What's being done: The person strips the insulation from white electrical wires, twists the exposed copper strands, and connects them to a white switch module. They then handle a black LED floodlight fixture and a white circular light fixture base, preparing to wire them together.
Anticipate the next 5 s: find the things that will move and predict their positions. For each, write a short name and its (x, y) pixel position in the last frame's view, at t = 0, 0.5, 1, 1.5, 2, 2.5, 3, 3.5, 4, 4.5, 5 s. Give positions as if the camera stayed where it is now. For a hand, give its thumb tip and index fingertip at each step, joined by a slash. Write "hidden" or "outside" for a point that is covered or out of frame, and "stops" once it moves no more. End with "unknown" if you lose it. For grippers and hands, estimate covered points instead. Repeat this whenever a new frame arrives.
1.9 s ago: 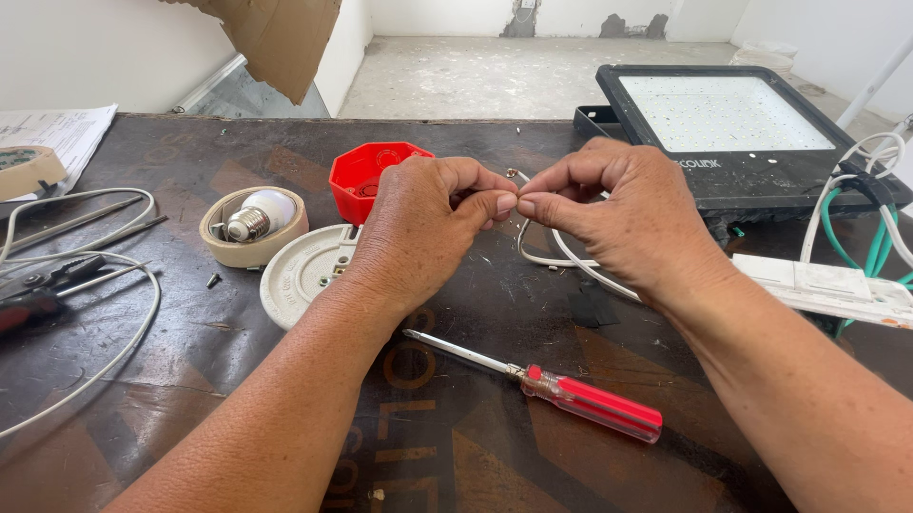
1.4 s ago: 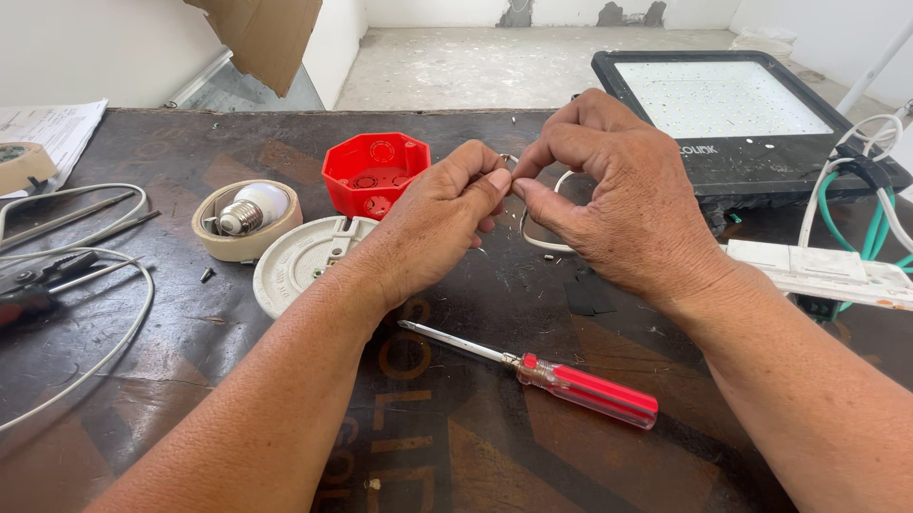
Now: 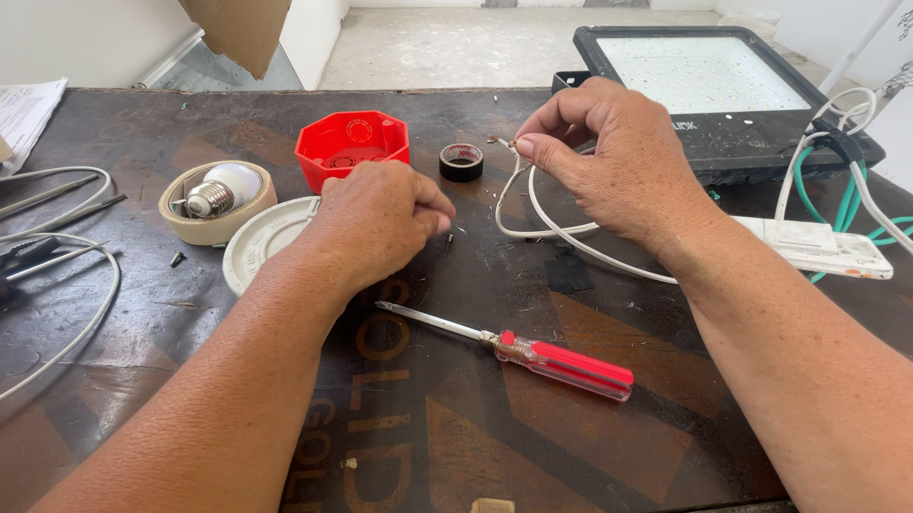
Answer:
white electrical wire: (536, 204) (530, 211) (536, 212) (534, 216) (538, 204) (540, 197) (555, 194) (559, 214) (514, 201) (513, 207) (513, 234)
left hand: (448, 222)/(450, 217) (463, 170)/(463, 156) (467, 138)/(460, 123) (503, 164)/(481, 155) (477, 138)/(472, 138) (480, 121)/(488, 132) (446, 113)/(450, 126) (497, 168)/(499, 153) (498, 169)/(489, 154) (491, 179)/(484, 167) (486, 197)/(481, 185)
right hand: (520, 146)/(528, 150) (495, 164)/(491, 164) (489, 179)/(493, 150) (502, 162)/(513, 168) (492, 158)/(503, 150) (497, 143)/(514, 151) (536, 137)/(557, 144) (518, 167)/(534, 166) (514, 175)/(525, 166) (508, 170)/(517, 167) (498, 178)/(508, 197)

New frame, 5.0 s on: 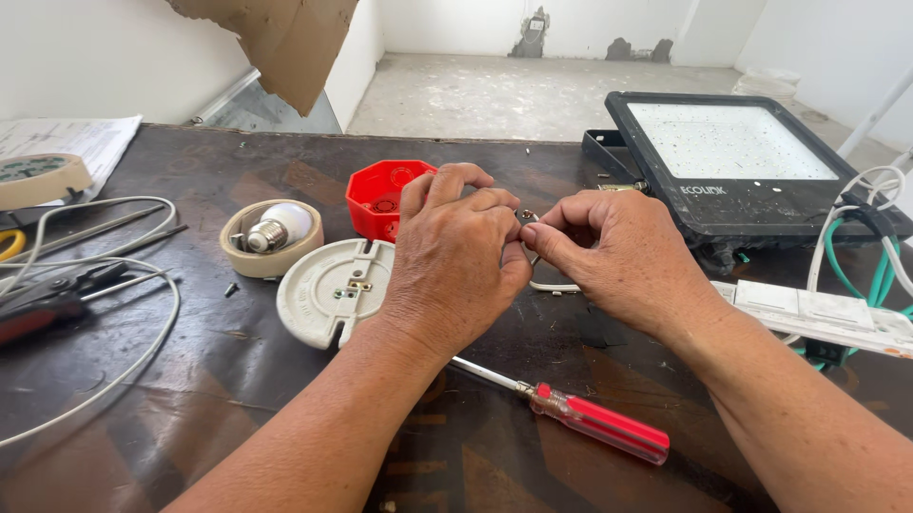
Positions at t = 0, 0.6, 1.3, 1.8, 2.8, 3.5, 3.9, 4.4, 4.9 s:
white electrical wire: (539, 282) (538, 284) (574, 267) stops
left hand: (516, 248)/(512, 237) (522, 244)/(504, 254) (527, 228)/(536, 211) (540, 231)/(542, 210) (553, 256)/(530, 249) (545, 241)/(532, 251) (534, 213)/(536, 220) (533, 248)/(524, 249) (534, 228)/(533, 226)
right hand: (527, 233)/(535, 248) (523, 236)/(532, 243) (556, 217)/(559, 236) (560, 217)/(560, 246) (557, 239)/(557, 255) (555, 236)/(557, 238) (564, 218)/(567, 222) (556, 233)/(564, 239) (560, 224)/(567, 234)

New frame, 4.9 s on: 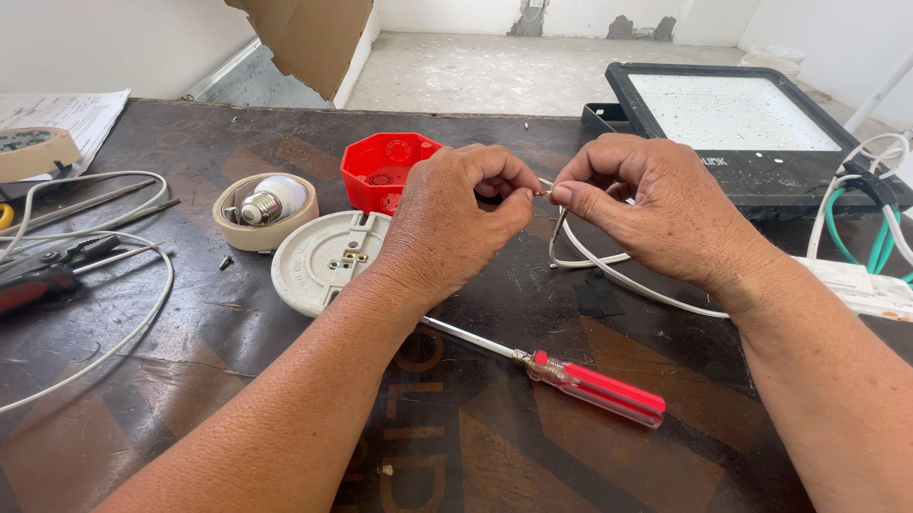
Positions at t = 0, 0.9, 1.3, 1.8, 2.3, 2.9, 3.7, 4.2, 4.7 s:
left hand: (531, 196)/(530, 195) (540, 209)/(522, 212) (524, 190)/(502, 199) (510, 162)/(512, 160) (543, 183)/(529, 179) (536, 211)/(529, 193) (533, 199)/(518, 194) (550, 197)/(547, 184) (544, 192)/(550, 176)
right hand: (558, 193)/(564, 204) (552, 201)/(562, 215) (542, 190)/(553, 202) (553, 175)/(561, 187) (544, 185)/(557, 187) (545, 200)/(564, 214) (544, 211)/(557, 216) (561, 183)/(558, 216) (568, 182)/(559, 214)

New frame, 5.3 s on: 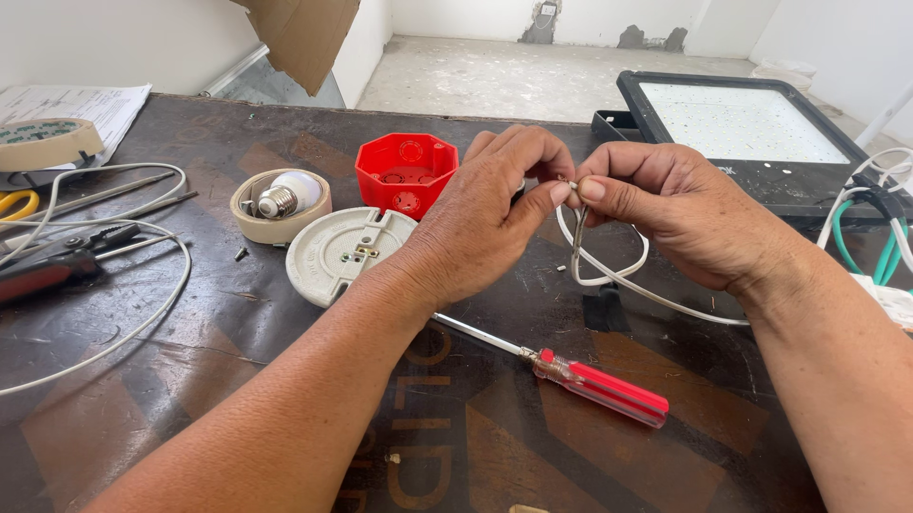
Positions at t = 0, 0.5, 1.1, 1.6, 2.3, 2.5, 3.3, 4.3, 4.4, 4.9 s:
white electrical wire: (575, 245) (577, 244) (586, 234) (597, 232) (586, 246) (585, 245) (586, 238) (573, 260) (585, 247) (585, 241)
left hand: (568, 189)/(564, 185) (558, 169)/(557, 170) (545, 167)/(560, 175) (533, 165)/(530, 168) (549, 177)/(544, 177) (546, 178)/(541, 179) (547, 161)/(544, 170) (529, 186)/(536, 199) (530, 183)/(537, 195) (528, 161)/(538, 197)
right hand: (591, 186)/(580, 205) (578, 179)/(578, 188) (563, 170)/(574, 177) (561, 184)/(578, 183) (556, 196)/(562, 188) (558, 195)/(569, 187) (583, 163)/(568, 176) (547, 196)/(561, 192) (548, 199)/(558, 197) (566, 187)/(568, 197)

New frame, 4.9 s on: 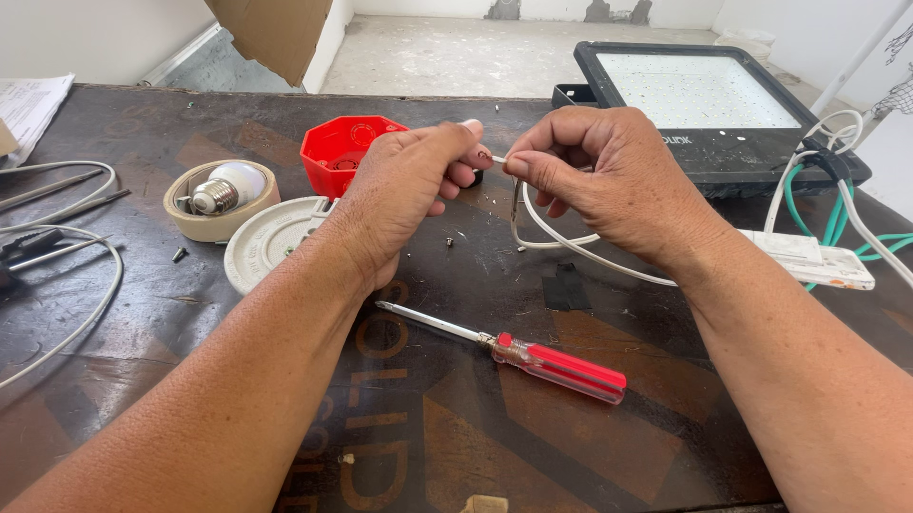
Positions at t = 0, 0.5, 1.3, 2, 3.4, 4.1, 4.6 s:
left hand: (473, 137)/(488, 176) (488, 141)/(499, 159) (491, 148)/(495, 158) (494, 171)/(480, 174) (484, 203)/(468, 210) (463, 143)/(463, 148) (497, 168)/(508, 142)
right hand: (514, 164)/(519, 174) (520, 150)/(523, 176) (503, 165)/(519, 157) (507, 171)/(519, 165) (502, 190)/(511, 195) (502, 157)/(513, 168) (510, 158)/(520, 171)

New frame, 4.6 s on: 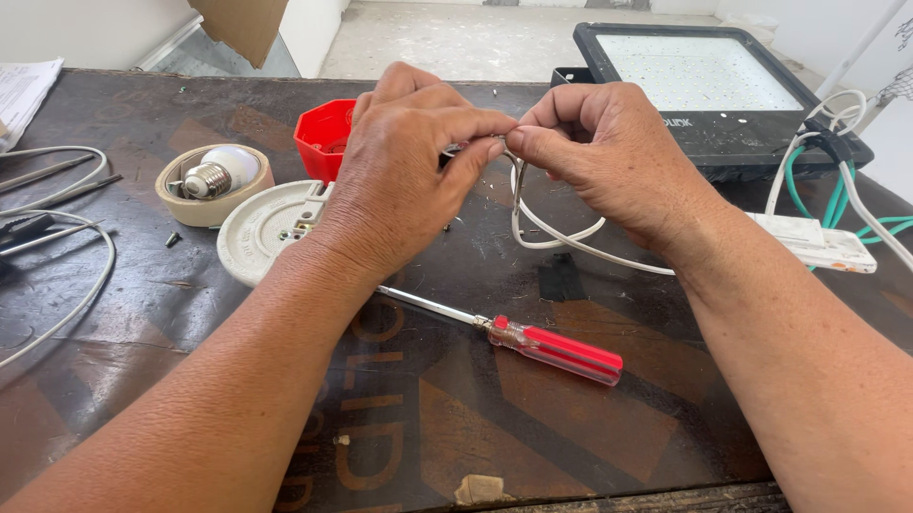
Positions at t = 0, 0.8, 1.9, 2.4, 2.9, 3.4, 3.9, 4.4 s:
left hand: (497, 149)/(509, 123) (459, 92)/(471, 34) (483, 122)/(464, 166) (505, 179)/(509, 156) (497, 162)/(490, 154) (445, 97)/(440, 117) (511, 159)/(506, 143) (485, 136)/(481, 145)
right hand: (511, 138)/(521, 152) (526, 142)/(539, 154) (495, 160)/(494, 163) (501, 171)/(503, 187) (513, 162)/(511, 177) (513, 152)/(515, 160) (515, 153)/(526, 155) (511, 148)/(518, 160)

